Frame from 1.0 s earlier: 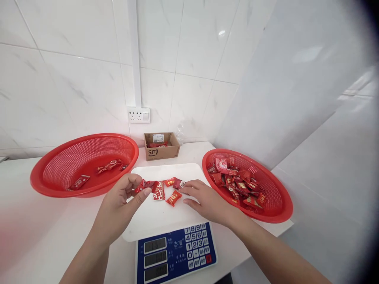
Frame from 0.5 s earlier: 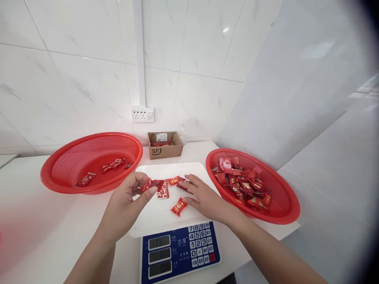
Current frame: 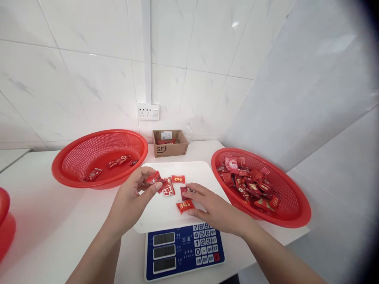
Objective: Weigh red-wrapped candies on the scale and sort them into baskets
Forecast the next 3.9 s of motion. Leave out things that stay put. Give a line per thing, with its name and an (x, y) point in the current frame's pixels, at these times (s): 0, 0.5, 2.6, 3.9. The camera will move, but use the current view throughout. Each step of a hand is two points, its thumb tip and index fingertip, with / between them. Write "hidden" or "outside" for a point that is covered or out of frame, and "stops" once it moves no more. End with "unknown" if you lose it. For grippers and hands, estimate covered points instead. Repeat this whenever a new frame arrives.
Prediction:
small dark red candy: (153, 180) (171, 192) (164, 188) (174, 191)
left hand: (160, 182)/(156, 175) (177, 196)/(178, 188) (169, 189)/(168, 191) (178, 189)/(182, 190)
right hand: (188, 212)/(180, 196) (182, 204)/(179, 207) (229, 198)/(228, 195) (203, 184)/(196, 179)

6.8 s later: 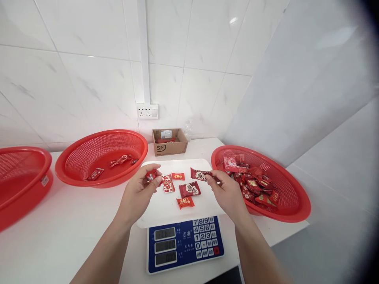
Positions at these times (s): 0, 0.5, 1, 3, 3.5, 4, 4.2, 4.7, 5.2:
red plastic basket: (19, 181) (19, 181) (19, 181) (11, 169) (76, 160) (101, 157) stops
small dark red candy: (152, 176) (171, 197) (176, 199) (172, 200) stops
orange-red candy with gold lettering: (178, 177) (178, 177) (178, 177) (178, 177) (178, 177) (178, 177) (178, 177) (178, 177) (189, 178)
dark red candy with white label: (200, 175) (216, 178) (244, 189) (246, 192) stops
left hand: (162, 177)/(160, 169) (168, 190)/(171, 182) (181, 201)/(182, 191) (80, 151)/(72, 147) (122, 163)/(118, 159) (142, 163)/(140, 159) (171, 184)/(170, 165) (196, 197)/(195, 182) (190, 180)/(186, 176)
right hand: (207, 175)/(204, 178) (225, 179)/(223, 180) (253, 191)/(253, 194) (253, 194)/(250, 192) (252, 194)/(249, 193) unknown

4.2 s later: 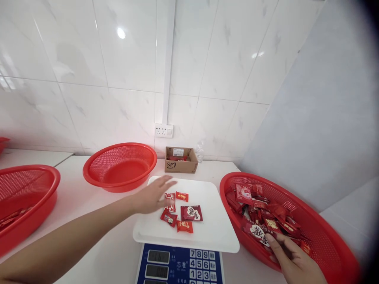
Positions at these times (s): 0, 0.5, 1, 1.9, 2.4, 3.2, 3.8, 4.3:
dark red candy with white label: (191, 213) (191, 213) (191, 213) (191, 213) (198, 208) hidden hidden hidden
orange-red candy with gold lettering: (182, 196) (182, 196) (192, 199) (188, 195) (188, 195) (188, 195) (190, 198) (178, 204)
dark red candy with white label: (258, 233) (257, 232) (258, 232) (261, 233) (256, 230) (256, 230) (253, 228) (185, 217)
left hand: (173, 201)/(175, 182) (197, 222)/(199, 205) (193, 202)/(190, 196) (187, 224)/(194, 196) (200, 210)/(192, 206) unknown
right hand: (266, 236)/(265, 235) (266, 235)/(267, 237) (266, 236)/(266, 235) (266, 233)/(268, 236) (266, 232)/(266, 237) (266, 233)/(265, 237) (262, 229)/(259, 235) (215, 209)/(210, 200)

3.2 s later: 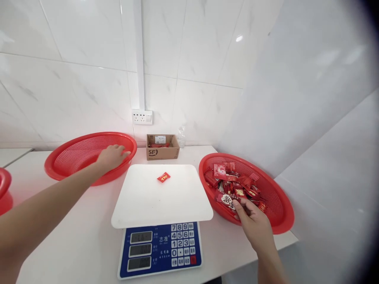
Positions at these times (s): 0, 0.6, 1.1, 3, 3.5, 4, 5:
orange-red candy with gold lettering: (163, 177) (168, 181) (156, 188) stops
dark red candy with white label: (227, 200) (227, 200) (164, 197) stops
small red candy with white circle: hidden hidden hidden hidden (181, 195) (161, 206) (142, 195)
dark red candy packet with white print: hidden hidden hidden hidden (176, 188) (172, 196) (171, 200)
right hand: (233, 200)/(233, 204) (230, 198)/(228, 203) (192, 188)/(188, 181) (211, 172)/(210, 169) (184, 193)/(182, 184) (170, 203)/(171, 188) (175, 197)/(177, 185)

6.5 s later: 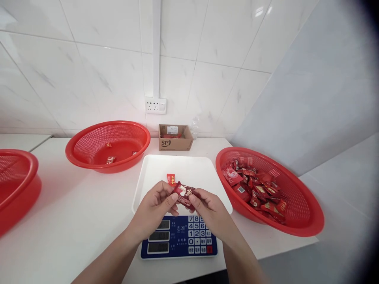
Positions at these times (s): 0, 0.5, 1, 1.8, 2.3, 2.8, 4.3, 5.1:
dark red candy with white label: (189, 190) (189, 190) (189, 190) (189, 190) (189, 190) (189, 190) (189, 178) (190, 181)
small red candy with white circle: hidden hidden hidden (170, 194) (171, 190) (172, 186) hidden hidden
dark red candy packet with white print: (185, 195) (181, 196) (180, 194) (186, 194) (188, 196) (185, 193) (189, 187) (185, 188)
left hand: (178, 192)/(174, 199) (171, 189)/(170, 204) (168, 187)/(167, 200) (163, 193)/(172, 199) (165, 187)/(175, 186) (174, 177)/(182, 169) (193, 187)/(187, 164) (193, 191)/(191, 172)
right hand: (188, 194)/(183, 202) (185, 194)/(178, 197) (188, 190)/(186, 201) (193, 186)/(188, 176) (192, 199)/(184, 188) (197, 192)/(191, 182) (239, 193)/(236, 186) (238, 194)/(235, 188)

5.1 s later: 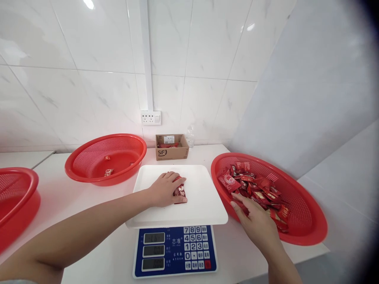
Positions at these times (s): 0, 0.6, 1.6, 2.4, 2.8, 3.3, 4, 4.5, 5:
orange-red candy with gold lettering: hidden (179, 178) (179, 192) (147, 166) (89, 159) (99, 162) (114, 185) (75, 177) (38, 170)
dark red candy with white label: (180, 190) hidden (186, 192) (157, 164) (100, 165) (108, 165) (123, 191) (87, 176) (55, 162)
dark red candy packet with white print: (180, 198) (183, 192) hidden (134, 189) (85, 183) (93, 188) (96, 221) (63, 210) (36, 201)
left hand: (188, 201)/(187, 181) (180, 179)/(181, 180) (188, 200)/(179, 190) (159, 167)/(149, 172) (106, 150)/(99, 166) (111, 153)/(111, 168) (129, 178)/(125, 196) unknown

